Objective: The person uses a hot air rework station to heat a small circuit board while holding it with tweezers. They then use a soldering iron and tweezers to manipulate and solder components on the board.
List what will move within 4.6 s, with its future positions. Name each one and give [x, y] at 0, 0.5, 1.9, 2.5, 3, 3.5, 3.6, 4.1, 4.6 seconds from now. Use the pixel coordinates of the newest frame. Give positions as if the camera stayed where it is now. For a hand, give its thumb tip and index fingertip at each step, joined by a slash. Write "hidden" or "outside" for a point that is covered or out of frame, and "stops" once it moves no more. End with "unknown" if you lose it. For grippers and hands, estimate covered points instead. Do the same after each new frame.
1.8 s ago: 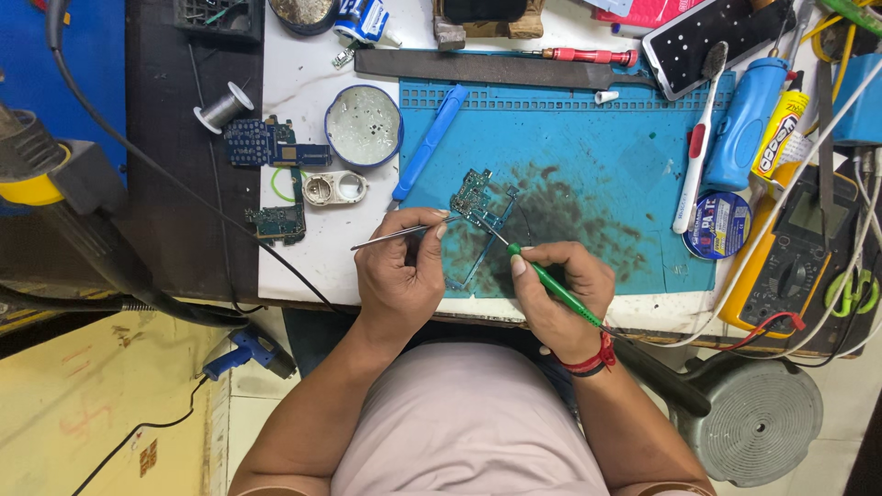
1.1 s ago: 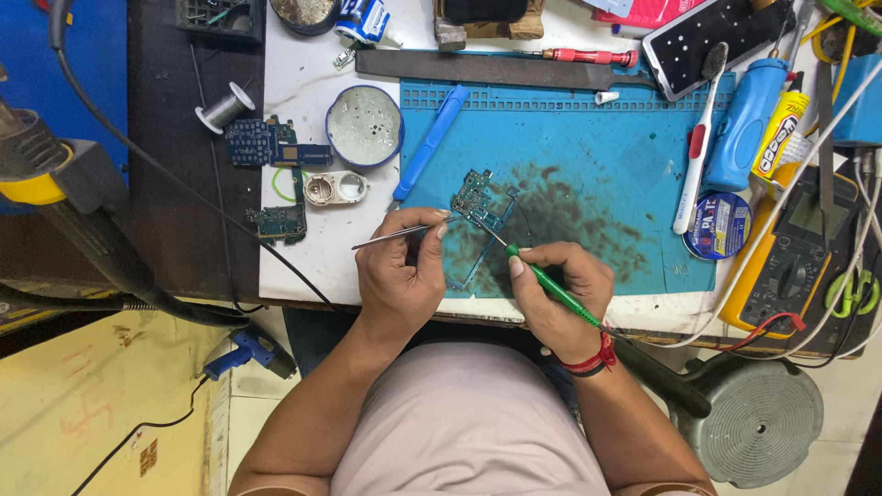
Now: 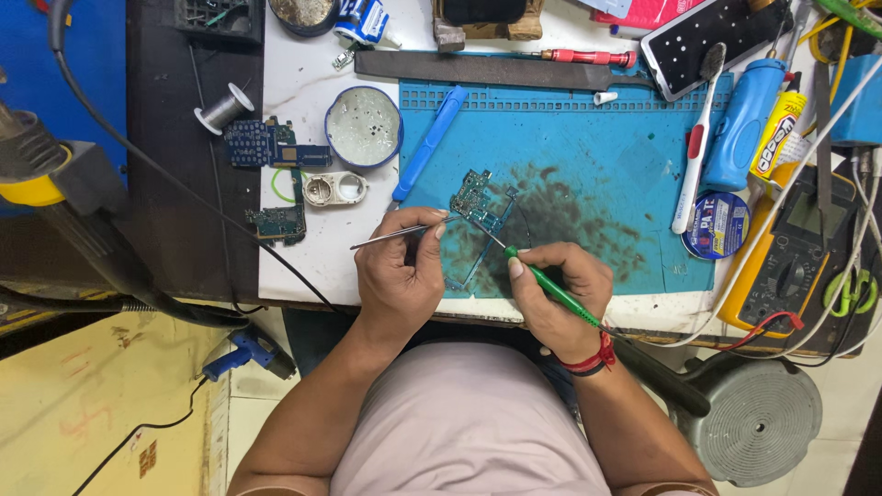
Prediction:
green-handled soldering iron: [537, 274] [537, 276] [540, 272] [543, 274] [544, 277] [572, 275] [560, 276] stops
metal tweezers: [404, 231] [403, 231] [404, 232] [406, 231] [413, 236] [416, 238] [416, 237] [422, 239] [415, 236]
left hand: [438, 224]/[435, 218] [437, 223]/[434, 216] [439, 224]/[436, 217] [439, 224]/[436, 218] [446, 231]/[444, 223] stops
right hand: [517, 261]/[525, 258] [516, 261]/[523, 257] [519, 259]/[526, 253] [523, 260]/[531, 257] [525, 262]/[533, 259] [549, 260]/[557, 255] [541, 262]/[550, 258] [534, 262]/[541, 260] [533, 261]/[540, 258]

